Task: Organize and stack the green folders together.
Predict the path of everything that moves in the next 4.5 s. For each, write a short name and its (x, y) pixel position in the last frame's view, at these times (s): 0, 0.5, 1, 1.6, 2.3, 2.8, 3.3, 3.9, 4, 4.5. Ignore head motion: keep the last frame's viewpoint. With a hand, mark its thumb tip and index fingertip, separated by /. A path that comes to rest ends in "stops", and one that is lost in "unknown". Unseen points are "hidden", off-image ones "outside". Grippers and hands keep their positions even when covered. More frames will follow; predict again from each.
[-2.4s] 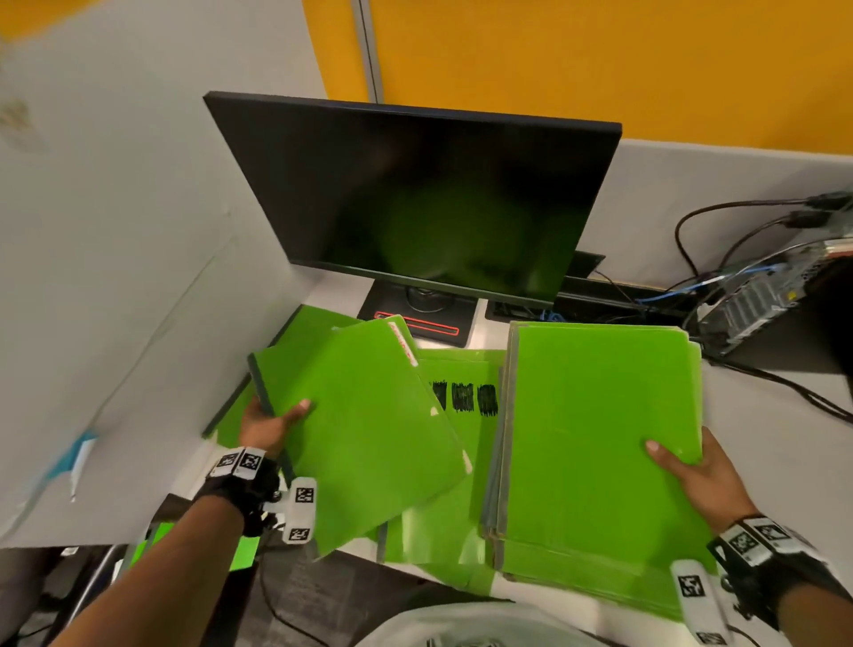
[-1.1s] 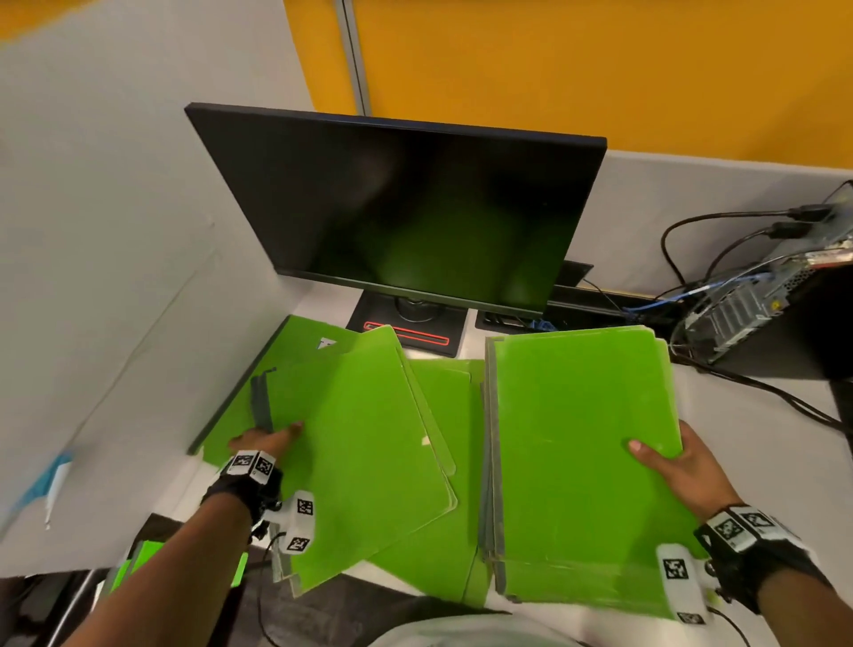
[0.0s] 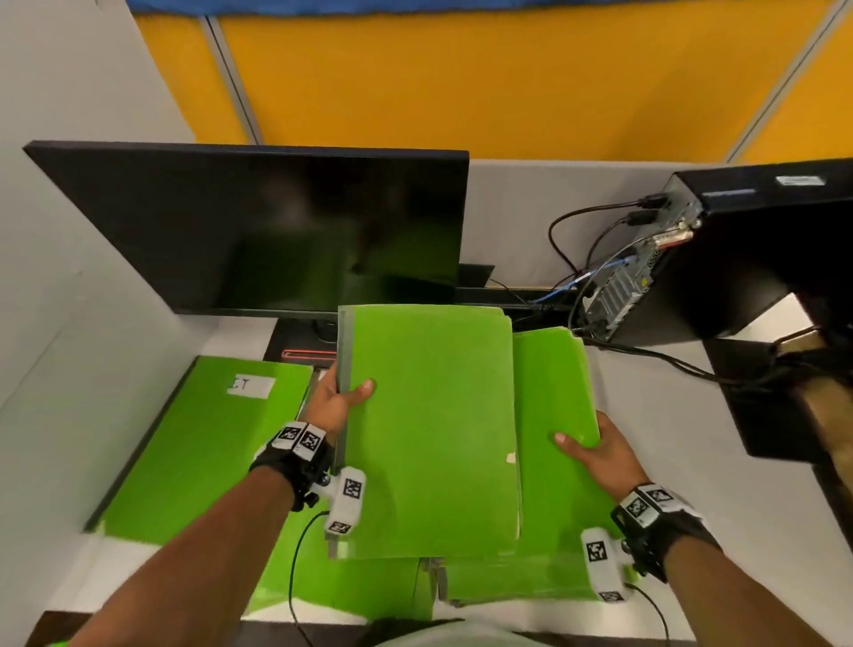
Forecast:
thick stack of green folders: (549, 467) (512, 477) (520, 480) (519, 476) (517, 478) (512, 481) (516, 482) stops
bunch of green folders: (426, 430) (509, 481) hidden hidden hidden hidden hidden hidden hidden hidden
bunch of green folders: hidden hidden hidden hidden (257, 448) (249, 472) (258, 480) (329, 487) (333, 486) (343, 469)
left hand: (374, 384)/(358, 356) (452, 419)/(430, 402) (472, 451)/(423, 421) (323, 464)/(273, 464) (209, 435)/(170, 438) (202, 464)/(145, 481) (228, 475)/(191, 463) (276, 471)/(258, 475) (281, 473)/(254, 473) (290, 456)/(268, 435)
right hand: (556, 435)/(569, 414) (572, 428)/(575, 419) (572, 444)/(572, 420) (560, 444)/(569, 425) stops

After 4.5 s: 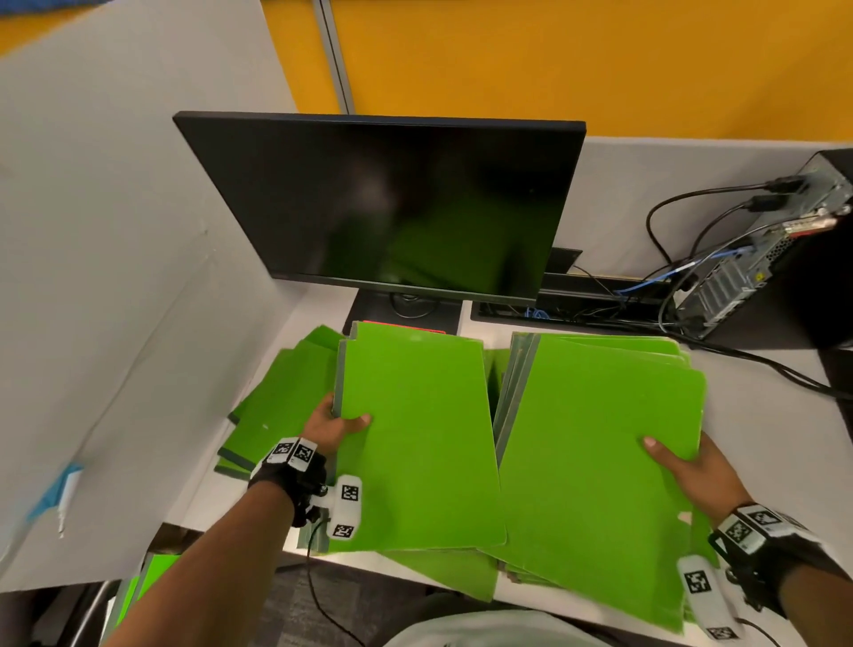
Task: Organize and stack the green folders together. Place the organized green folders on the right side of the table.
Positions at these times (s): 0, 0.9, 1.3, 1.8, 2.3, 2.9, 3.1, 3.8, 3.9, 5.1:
thick stack of green folders: (597, 471) (591, 480) (600, 480) (589, 469) (563, 461) (566, 459) (566, 461) (567, 460) (568, 463) (571, 551)
bunch of green folders: (416, 438) (563, 473) hidden hidden hidden hidden hidden hidden hidden hidden
bunch of green folders: (287, 400) (287, 400) (287, 400) (337, 427) (327, 411) (353, 406) (359, 409) (377, 404) (378, 407) (552, 360)
left hand: (369, 418)/(348, 397) (513, 421)/(486, 399) (542, 437)/(508, 391) (321, 480)/(312, 463) (310, 440)/(278, 465) (329, 457)/(318, 458) (339, 495)/(333, 470) (354, 444)/(322, 452) (359, 443)/(322, 450) (470, 327)/(456, 278)
right hand: (644, 435)/(653, 419) (673, 438)/(667, 424) (665, 450)/(663, 424) (648, 444)/(647, 416) (616, 430)/(624, 406) (613, 428)/(623, 406) (614, 431)/(623, 408) (615, 433)/(625, 410) (615, 433)/(625, 411) (619, 445)/(623, 426)

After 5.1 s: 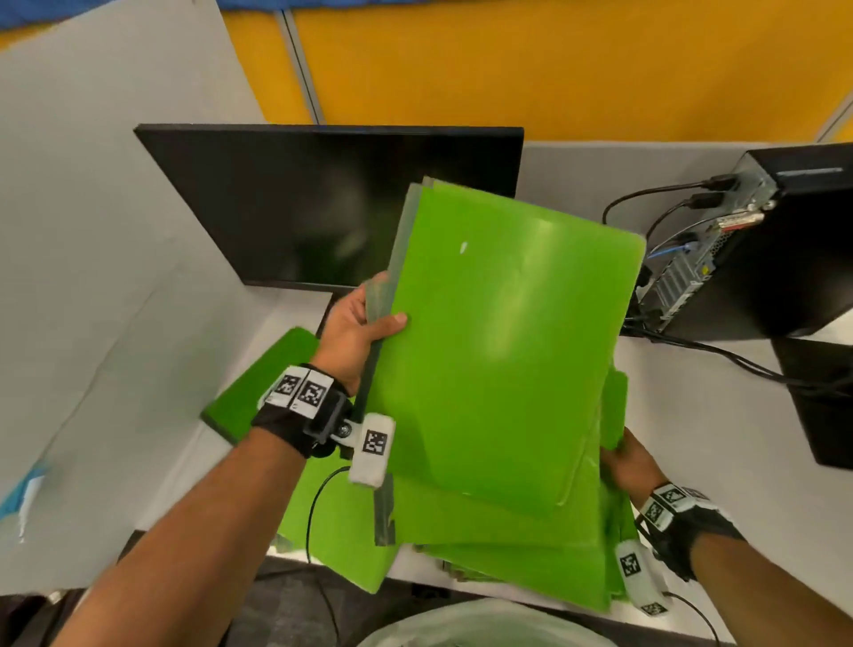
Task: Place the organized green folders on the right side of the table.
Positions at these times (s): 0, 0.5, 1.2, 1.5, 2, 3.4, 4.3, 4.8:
thick stack of green folders: (533, 540) (528, 464) (533, 463) (533, 455) (530, 456) (529, 459) (523, 457) (528, 466)
bunch of green folders: (500, 354) (528, 457) hidden hidden hidden hidden hidden hidden
green folders with SECURITY label: hidden (348, 444) (364, 455) (363, 459) (327, 425) (334, 443) (297, 436) (329, 335)
left hand: (418, 323)/(407, 278) (473, 417)/(444, 386) (334, 433)/(297, 420) (323, 439)/(288, 430) (275, 423)/(257, 432) (293, 438)/(261, 454) (259, 437)/(231, 429) (269, 348)/(242, 327)
right hand: (575, 435)/(583, 418) (607, 407)/(597, 413) (583, 433)/(592, 412) (576, 428)/(591, 408) (573, 425)/(585, 408) stops

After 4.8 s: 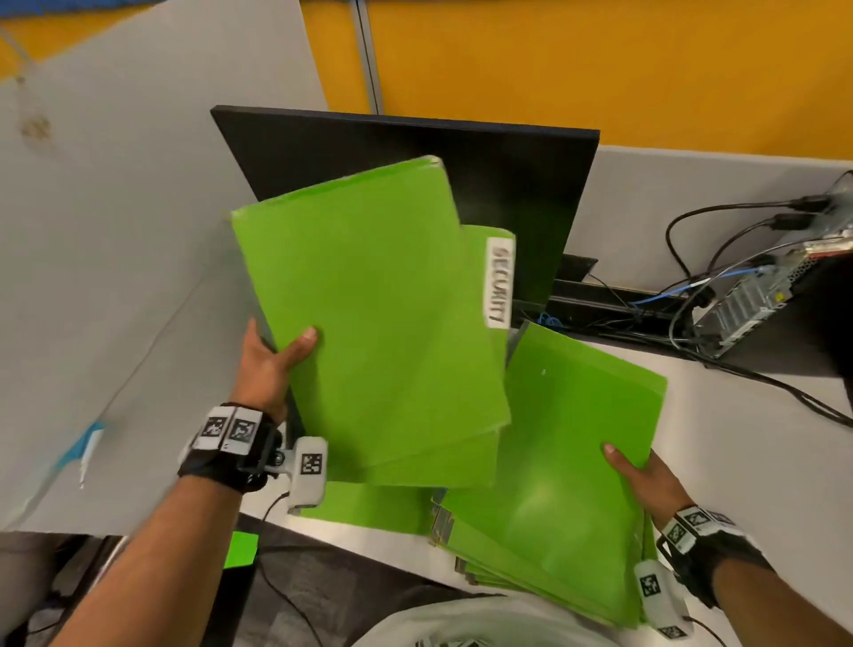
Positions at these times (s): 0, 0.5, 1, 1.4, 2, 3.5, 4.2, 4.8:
thick stack of green folders: (560, 480) (546, 471) (548, 472) (543, 469) (537, 469) (545, 466) (566, 382) (565, 403)
green folders with SECURITY label: (380, 327) (533, 456) hidden hidden hidden hidden hidden hidden
single green folder with grey spine: (373, 504) (373, 504) (373, 504) (379, 446) (363, 363) (555, 449) hidden hidden
left hand: (318, 333)/(295, 310) (481, 398)/(459, 376) (436, 401)/(409, 380) (357, 449)/(298, 435) (307, 366)/(300, 336) (500, 409)/(480, 403) (492, 401)/(471, 351) (497, 383)/(483, 308)
right hand: (606, 442)/(620, 428) (631, 428)/(619, 431) (605, 436)/(615, 429) (598, 439)/(611, 427) (589, 432)/(604, 426) (595, 451)/(604, 417) (630, 423)/(630, 389) (705, 394)/(741, 319)

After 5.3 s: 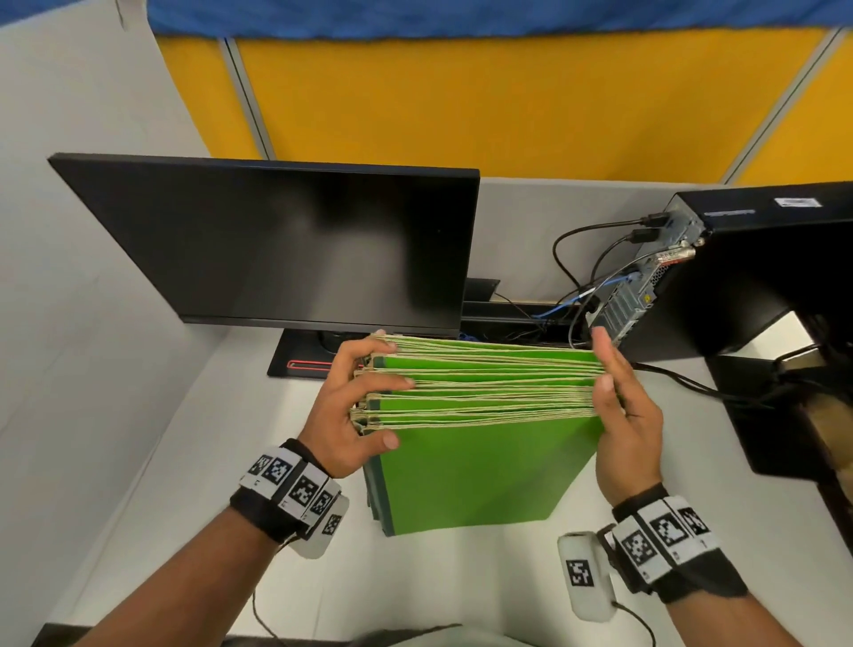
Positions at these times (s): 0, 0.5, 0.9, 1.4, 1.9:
thick stack of green folders: (482, 438) (477, 453) (481, 452) (492, 439) (662, 544)
left hand: (402, 424)/(410, 379) (413, 430)/(386, 346) (413, 503)/(400, 422) (434, 462)/(406, 422) (616, 485)/(586, 514)
right hand: (597, 375)/(591, 339) (608, 364)/(579, 342) (524, 475)/(549, 432) (535, 454)/(562, 419) (695, 502)/(697, 501)

